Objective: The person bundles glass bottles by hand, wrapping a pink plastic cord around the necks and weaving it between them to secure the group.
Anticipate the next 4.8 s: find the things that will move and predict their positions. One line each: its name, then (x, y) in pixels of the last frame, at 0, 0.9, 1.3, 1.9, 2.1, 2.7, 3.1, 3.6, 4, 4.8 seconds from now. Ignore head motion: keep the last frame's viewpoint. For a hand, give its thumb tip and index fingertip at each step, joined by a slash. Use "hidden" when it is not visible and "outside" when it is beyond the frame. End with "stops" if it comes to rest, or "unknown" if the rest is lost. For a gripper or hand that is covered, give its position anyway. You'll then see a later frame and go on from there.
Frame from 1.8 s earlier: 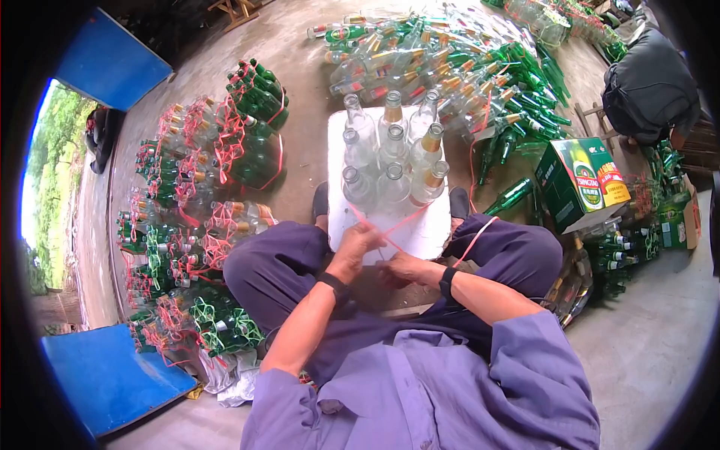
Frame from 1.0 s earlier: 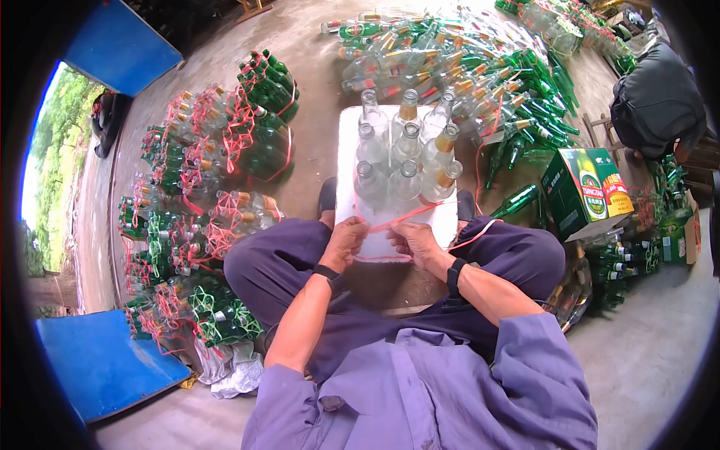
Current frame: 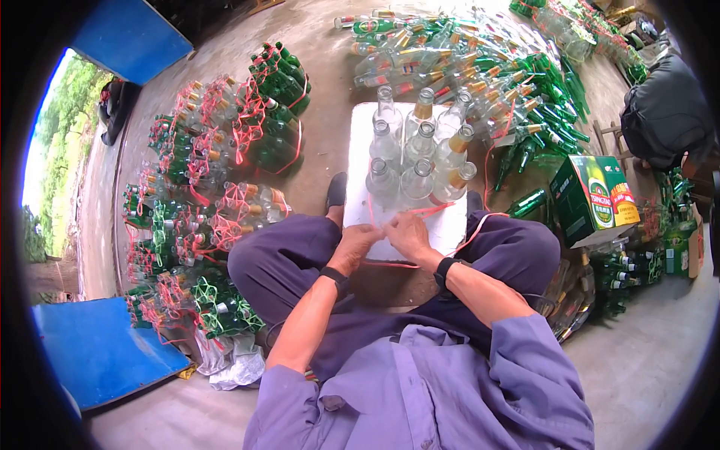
pink plastic cord: (403, 214) (401, 219) (388, 212) (379, 214) (379, 218) (382, 207) stops
left hand: (382, 231)/(382, 239) (375, 233)/(371, 235) (345, 209)/(343, 205) (356, 232)/(356, 227) (342, 225)/(342, 218) (323, 195)/(318, 186) (324, 191)/(325, 184) (366, 201)/(363, 183) (368, 206)/(368, 200) (367, 196)/(360, 199)
right hand: (385, 225)/(392, 231) (387, 232)/(383, 228) (377, 225)/(377, 232) (372, 220)/(369, 225) (379, 214)/(374, 228) (389, 211)/(389, 216) (390, 217)/(392, 225) (389, 218)/(389, 224) (384, 213)/(381, 219) (380, 216)/(380, 225)

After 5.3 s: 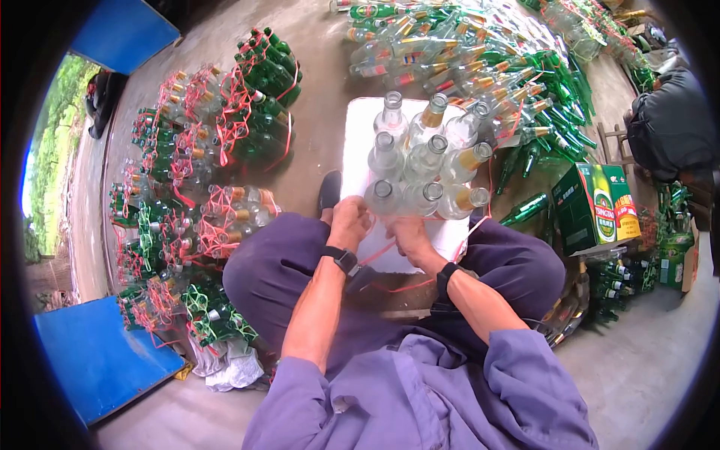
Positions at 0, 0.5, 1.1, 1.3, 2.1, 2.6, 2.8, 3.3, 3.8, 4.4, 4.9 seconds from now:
left hand: (364, 201)/(358, 204) (362, 204)/(359, 204) (373, 224)/(375, 225) (372, 221)/(373, 219) (375, 233)/(375, 227) (374, 232)/(373, 225) (373, 236)/(372, 232) (371, 232)/(370, 229) (370, 223)/(369, 223) stops
right hand: (390, 224)/(387, 228) (390, 228)/(390, 236) (381, 243)/(378, 248) (372, 246)/(370, 252) (375, 240)/(387, 233) (375, 230)/(371, 237) (376, 227)/(373, 232) (376, 227)/(374, 231) (373, 226)/(376, 232) (374, 226)/(375, 228) (376, 226)/(375, 225)

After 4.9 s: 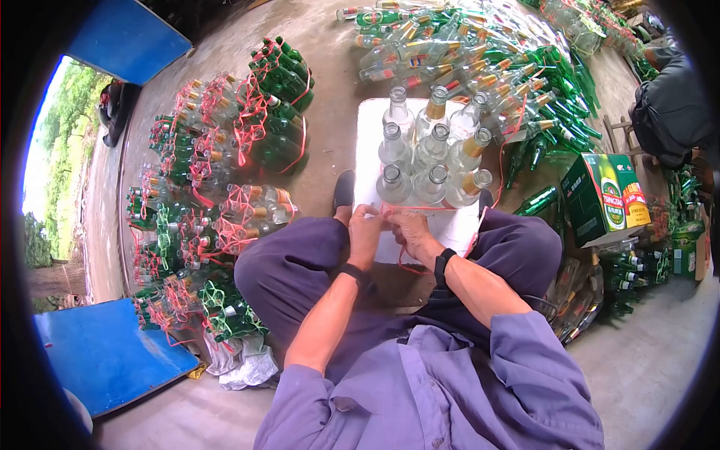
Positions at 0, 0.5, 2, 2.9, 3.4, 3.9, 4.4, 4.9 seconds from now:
left hand: (382, 215)/(379, 212) (382, 217)/(383, 210) (369, 185)/(370, 185) (386, 207)/(391, 212) (385, 207)/(390, 210) (377, 235)/(391, 232) (362, 217)/(372, 214) (361, 204)/(379, 186)
right hand: (388, 216)/(387, 215) (387, 215)/(384, 213) (396, 228)/(399, 233) (387, 235)/(387, 246) (384, 240)/(385, 248) (384, 237)/(384, 245) (404, 211)/(405, 220) (393, 208)/(390, 221)

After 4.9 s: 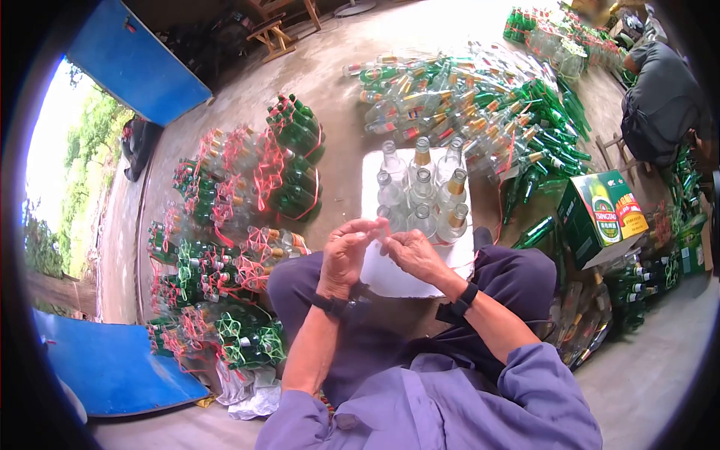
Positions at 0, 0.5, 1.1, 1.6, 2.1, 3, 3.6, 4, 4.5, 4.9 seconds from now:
pink plastic cord: (382, 231) (384, 232) (392, 250) (387, 259) (396, 249) (394, 263) (430, 269) (432, 263) (461, 226) (464, 222)
left hand: (358, 236)/(372, 222) (376, 236)/(386, 210) (390, 217)/(386, 201) (392, 225)/(388, 212) (389, 257)/(378, 231) (401, 306)/(400, 291) (456, 329)/(472, 308) (473, 313)/(493, 286) (412, 231)/(414, 220) (389, 206)/(395, 199)
right hand: (386, 240)/(385, 252) (385, 243)/(388, 253) (394, 272)/(401, 283) (390, 307)/(399, 312) (379, 310)/(389, 316) (417, 300)/(411, 301) (410, 296)/(414, 250) (431, 275)/(421, 275) (522, 213)/(518, 213) (521, 166)/(521, 170)

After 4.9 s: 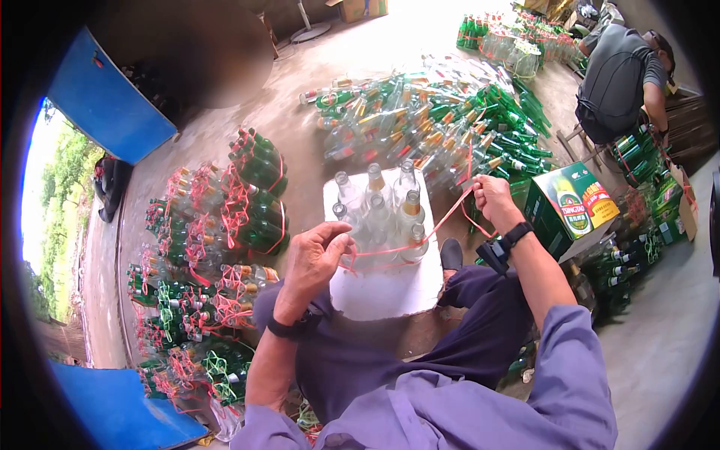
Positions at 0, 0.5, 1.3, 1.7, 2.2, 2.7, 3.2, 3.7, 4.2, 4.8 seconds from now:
pink plastic cord: (425, 240) (421, 192) (365, 151) (356, 171) (337, 188) (327, 225) (331, 268) (332, 273) (325, 256) (346, 257)
left hand: (343, 238)/(348, 230) (328, 176)/(331, 168) (349, 151)/(349, 150) (329, 176)/(328, 179) (323, 222)/(324, 228) (325, 274)/(324, 274) (338, 316)/(341, 313) (326, 303)/(335, 307) (322, 296)/(330, 300) (342, 304)/(348, 310)
right hand: (476, 177)/(476, 181) (413, 144)/(408, 144) (383, 157)/(378, 161) (387, 159)/(382, 162) (406, 142)/(404, 148) (413, 161)/(407, 168) (356, 313)/(334, 295) (336, 314)/(341, 315) (340, 314)/(338, 314) (448, 172)/(446, 170)

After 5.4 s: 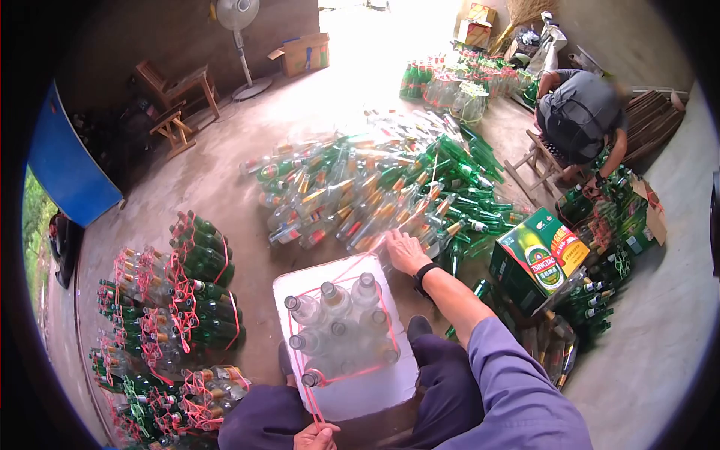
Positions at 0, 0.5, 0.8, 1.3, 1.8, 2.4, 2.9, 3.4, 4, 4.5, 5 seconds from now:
pink plastic cord: (338, 278) (385, 263) (390, 262) (397, 281) (402, 303) (408, 311) (416, 303) (347, 286) (317, 407) (338, 418) (341, 424)
left hand: (329, 430)/(337, 431) (321, 424)/(332, 426) (312, 420)/(318, 434) (311, 420)/(321, 430) (303, 415)/(313, 417) (299, 412)/(310, 416) (313, 422)/(322, 424) (349, 437)/(353, 435) outside/(400, 448) outside outside
right hand: (395, 251)/(387, 240) (407, 261)/(408, 259) (419, 252)/(420, 251) (432, 275)/(439, 282) (456, 328)/(464, 328) (465, 345)/(473, 350) (533, 343)/(540, 343) (442, 188)/(441, 199) (283, 357)/(259, 342) (359, 408)/(352, 403) (340, 405)/(330, 419)

